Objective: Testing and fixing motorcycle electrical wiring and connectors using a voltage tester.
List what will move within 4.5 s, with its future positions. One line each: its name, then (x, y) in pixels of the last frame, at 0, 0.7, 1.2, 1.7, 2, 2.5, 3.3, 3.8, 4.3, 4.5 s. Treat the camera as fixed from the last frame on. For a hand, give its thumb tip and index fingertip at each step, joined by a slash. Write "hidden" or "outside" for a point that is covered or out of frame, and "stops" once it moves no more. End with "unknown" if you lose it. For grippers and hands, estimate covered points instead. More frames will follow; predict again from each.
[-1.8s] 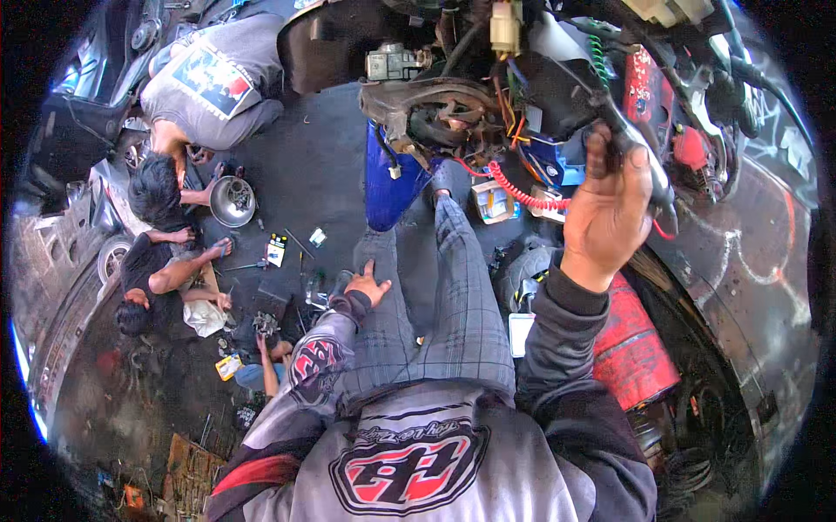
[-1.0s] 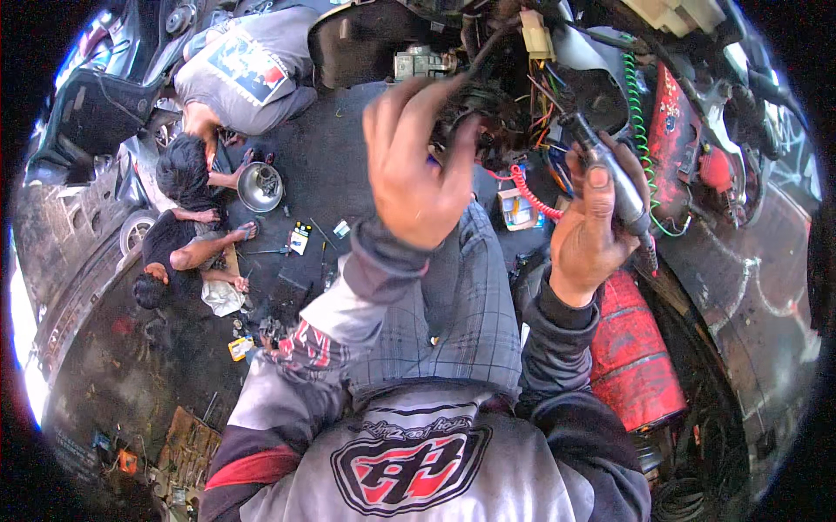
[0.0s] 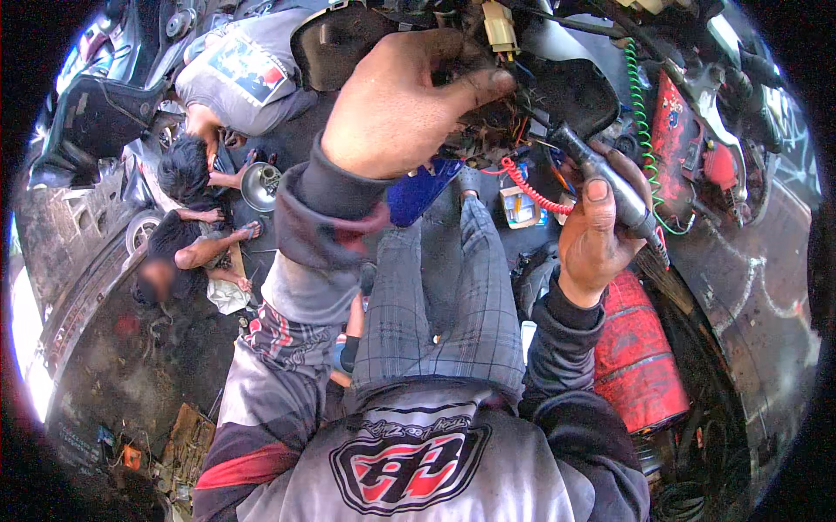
voltage tester with red coiled cord: (605, 184) (602, 199) (582, 199) (562, 194) (553, 195) (545, 213) (515, 196) (462, 209) (455, 209) (462, 212)
grey wired handlebar switch: hidden hidden hidden hidden hidden hidden hidden (537, 158) (505, 151) (503, 154)
left hand: (503, 85)/(487, 67) (484, 107)/(471, 56) (489, 114)/(458, 60) (488, 102)/(456, 67) (476, 102)/(455, 80) (433, 95)/(454, 95) (458, 108)/(470, 101) (431, 99)/(448, 101) (423, 101)/(439, 98) (431, 104)/(447, 99)
right hand: (595, 182)/(615, 152) (591, 198)/(612, 165) (559, 198)/(581, 165) (544, 195)/(560, 160) (534, 199)/(549, 164) (515, 211)/(543, 180) (500, 201)/(514, 168) (623, 241)/(591, 240) (512, 149)/(498, 136) (522, 147)/(495, 143)

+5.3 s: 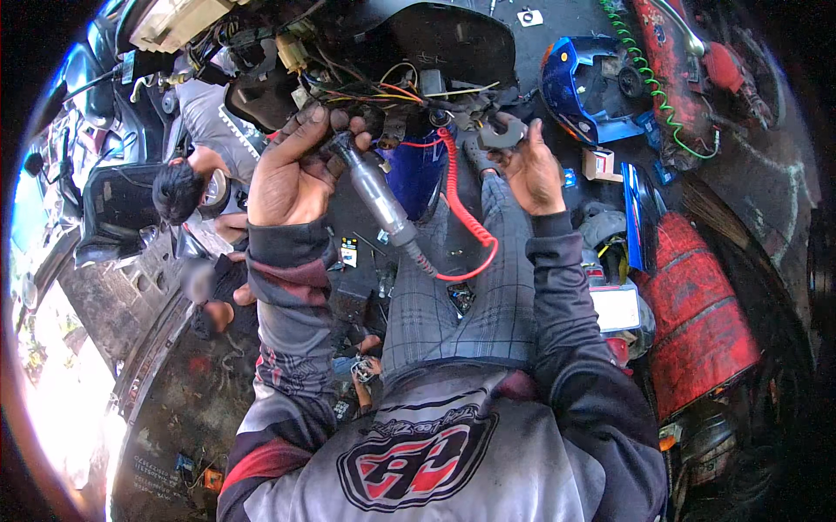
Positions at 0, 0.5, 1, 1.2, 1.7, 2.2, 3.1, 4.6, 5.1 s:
voltage tester with red coiled cord: (376, 196) (385, 188) (378, 184) (379, 187) (383, 191) (378, 186) (377, 184) (368, 182) (353, 217)
grey wired handlebar switch: (502, 132) (498, 132) (496, 132) (492, 131) (492, 134) (496, 146) (490, 147) (480, 158) (480, 183)
left hand: (308, 118)/(322, 112) (322, 113)/(336, 105) (321, 112)/(333, 104) (322, 112)/(335, 104) (319, 115)/(331, 107) (313, 114)/(325, 106) (315, 114)/(325, 106) (316, 115)/(324, 105) (317, 135)/(327, 117)
right hand: (539, 123)/(499, 119) (536, 129)/(509, 114) (520, 140)/(511, 119) (521, 136)/(508, 118) (507, 151)/(504, 127) (501, 165)/(508, 140) (496, 167)/(504, 142) (485, 177)/(500, 153) (478, 199)/(490, 173)

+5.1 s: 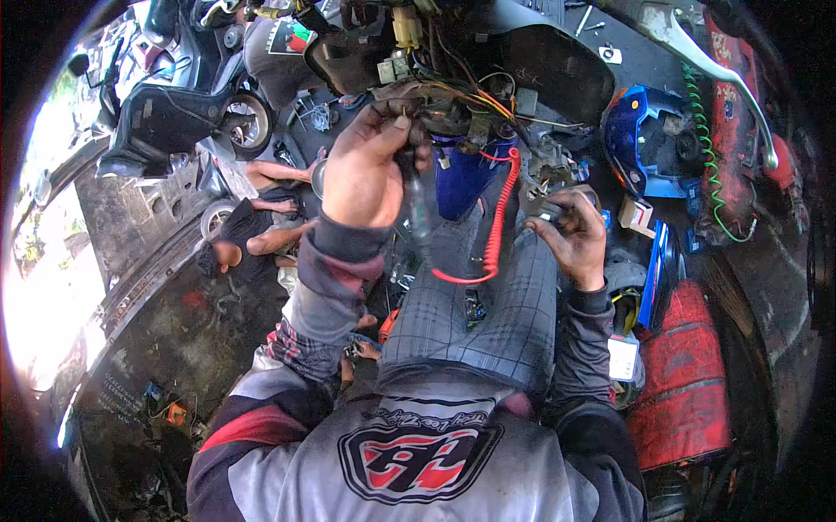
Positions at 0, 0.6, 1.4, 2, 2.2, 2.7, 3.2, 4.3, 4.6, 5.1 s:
voltage tester with red coiled cord: (417, 209) (455, 178) (406, 184) (447, 198) (462, 221) (476, 217) (484, 210) (492, 206) (488, 212) (488, 213)
left hand: (404, 117)/(418, 102) (483, 143)/(496, 105) (483, 167)/(490, 137) (460, 194)/(451, 130) (474, 190)/(488, 161) (492, 156)/(496, 146) (503, 145)/(507, 126) (515, 145)/(509, 119) stops

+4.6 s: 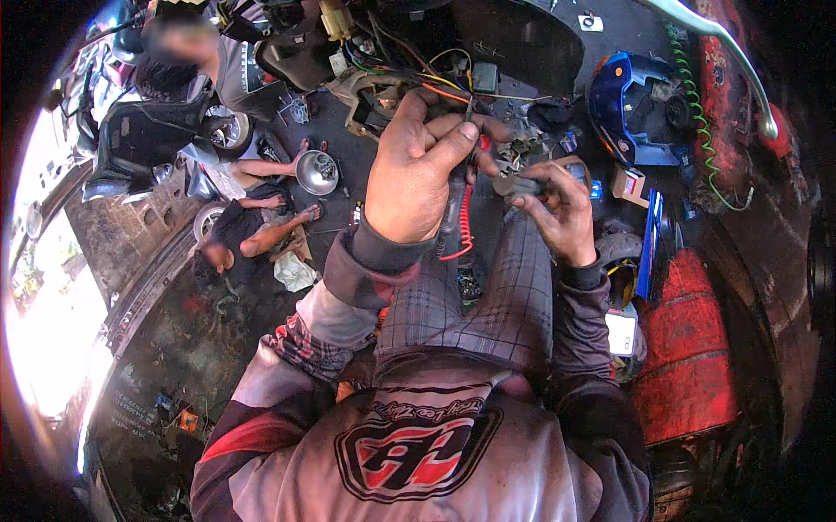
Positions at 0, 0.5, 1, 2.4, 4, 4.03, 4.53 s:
left hand: (472, 126)/(466, 99) (471, 129)/(466, 100) (470, 132)/(467, 99) (459, 133)/(455, 104) stops

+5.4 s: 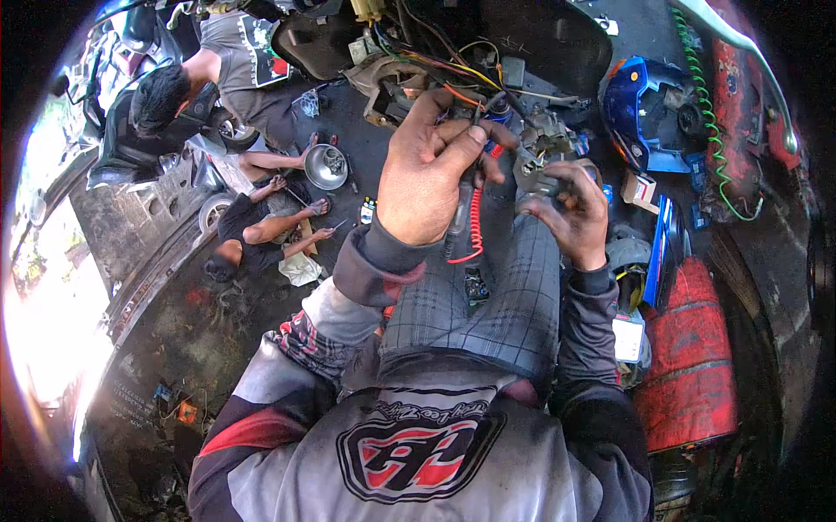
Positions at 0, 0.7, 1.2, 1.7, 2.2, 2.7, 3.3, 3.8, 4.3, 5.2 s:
voltage tester with red coiled cord: (462, 206) (465, 221) (435, 244) (407, 285) (380, 296) (387, 205) (443, 138) (440, 131) (437, 133) (425, 135)
grey wired handlebar switch: (537, 184) (537, 158) (531, 145) (533, 137) (533, 137) (567, 109) (537, 95) (528, 97) (526, 94) (513, 96)
left hand: (480, 131)/(477, 101) (489, 159)/(491, 129) (459, 186)/(465, 166) (379, 236)/(383, 224) (325, 255)/(335, 253) (383, 191)/(397, 177) (482, 116)/(503, 89) (470, 107)/(475, 81) (461, 104)/(471, 83) (459, 103)/(472, 88)
right hand: (529, 202)/(549, 174) (523, 168)/(544, 147) (519, 155)/(539, 133) (513, 188)/(541, 146) (376, 289)/(401, 269) (527, 123)/(539, 114) (511, 99)/(520, 88) (499, 106)/(514, 94) (497, 103)/(515, 88) (485, 103)/(505, 90)

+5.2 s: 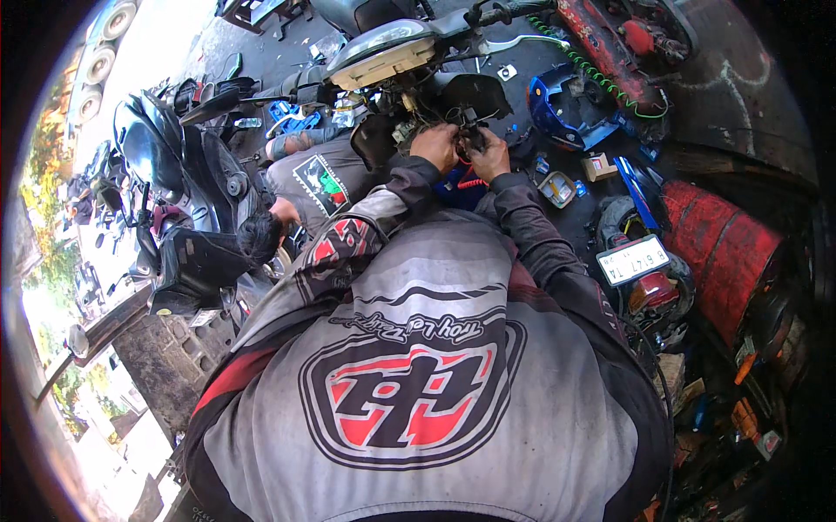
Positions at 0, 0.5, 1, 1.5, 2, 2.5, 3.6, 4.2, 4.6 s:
voltage tester with red coiled cord: (445, 166) (445, 165) (448, 164) (446, 166) (451, 165) (444, 172) hidden (461, 175) (464, 174)
grey wired handlebar switch: (475, 140) (474, 141) (482, 139) (484, 138) (489, 139) (491, 140) (499, 140) (498, 137) (505, 138)
left hand: (454, 142)/(455, 134) (452, 140)/(454, 132) (457, 140)/(462, 132) (462, 142)/(463, 133) (458, 145)/(461, 132) (440, 146)/(433, 138) (470, 136)/(474, 137) (474, 134)/(467, 134) (470, 136)/(464, 141)
right hand: (464, 142)/(469, 133) (465, 143)/(472, 132) (469, 142)/(476, 139) (475, 138)/(474, 142) (472, 143)/(476, 141) (471, 140)/(477, 144) (485, 145)/(492, 134) stops

